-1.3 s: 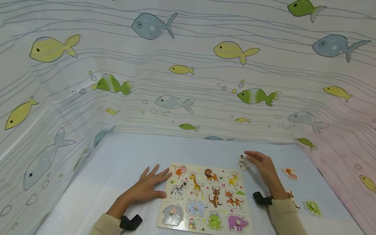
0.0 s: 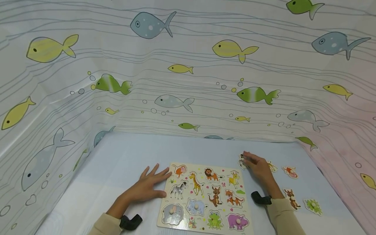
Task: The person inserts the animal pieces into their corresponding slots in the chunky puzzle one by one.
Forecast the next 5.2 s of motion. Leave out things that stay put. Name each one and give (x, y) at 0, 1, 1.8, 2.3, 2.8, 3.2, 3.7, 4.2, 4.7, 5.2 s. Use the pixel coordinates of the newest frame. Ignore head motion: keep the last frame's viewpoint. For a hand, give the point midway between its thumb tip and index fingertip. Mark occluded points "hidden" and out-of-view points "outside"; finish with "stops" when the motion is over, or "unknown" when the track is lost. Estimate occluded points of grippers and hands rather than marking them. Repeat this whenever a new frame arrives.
zebra puzzle piece: (243, 163) (243, 162) (243, 163) (243, 163) (242, 161) (239, 160) (233, 159) (225, 161) (210, 169) (198, 175)
right hand: (241, 157) (240, 159) (240, 160) (240, 159) (240, 157) (236, 156) (230, 155) (221, 157) (207, 163) (195, 171)

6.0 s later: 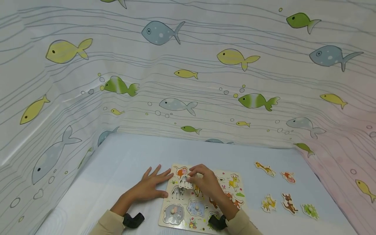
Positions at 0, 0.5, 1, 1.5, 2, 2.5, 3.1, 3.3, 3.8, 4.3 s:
zebra puzzle piece: (186, 182) (183, 186) (182, 186) (179, 185) (177, 185) (177, 188) (178, 192) stops
right hand: (184, 180) (180, 184) (180, 183) (178, 180) (176, 181) (175, 186) (177, 190) (177, 190) (176, 190) (176, 182)

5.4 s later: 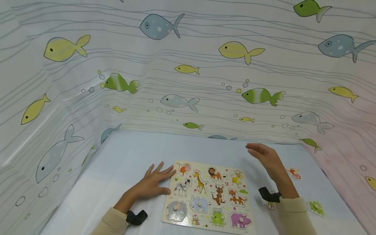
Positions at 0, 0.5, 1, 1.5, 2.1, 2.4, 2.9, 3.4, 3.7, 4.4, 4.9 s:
giraffe puzzle piece: (269, 165) (269, 165) (269, 165) (269, 165) (269, 165) (269, 163) (269, 163) (270, 161) (271, 157) (271, 157) (267, 155)
right hand: (245, 148) (270, 152) (270, 157) (268, 160) (266, 163) (266, 162) (266, 162) (269, 159) (271, 156) (269, 156) (265, 155)

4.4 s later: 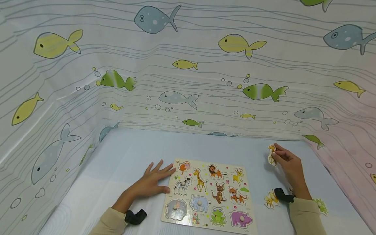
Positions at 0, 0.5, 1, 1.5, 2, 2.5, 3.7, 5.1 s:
giraffe puzzle piece: (272, 155) (268, 154) (258, 150) (232, 158) (221, 162) (211, 167) (203, 176) (200, 180)
right hand: (270, 154) (266, 153) (254, 150) (230, 158) (218, 163) (209, 168) (200, 175) (197, 180)

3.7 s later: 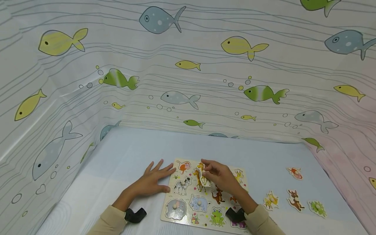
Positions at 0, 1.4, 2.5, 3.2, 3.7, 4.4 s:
right hand: (201, 175) (197, 180) (196, 181) (196, 181) (193, 177) (218, 171)

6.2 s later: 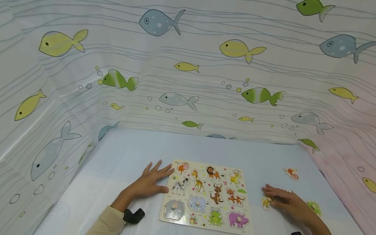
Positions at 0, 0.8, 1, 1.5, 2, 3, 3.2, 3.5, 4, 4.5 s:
yellow deer puzzle piece: (267, 202) (267, 202) (267, 202) (270, 196) (269, 195) (247, 182) (244, 179) (241, 176) (239, 176) (236, 177)
right hand: (265, 200) (264, 200) (264, 200) (268, 200) (268, 198) (243, 183) (240, 179) (236, 176) (233, 176) (231, 177)

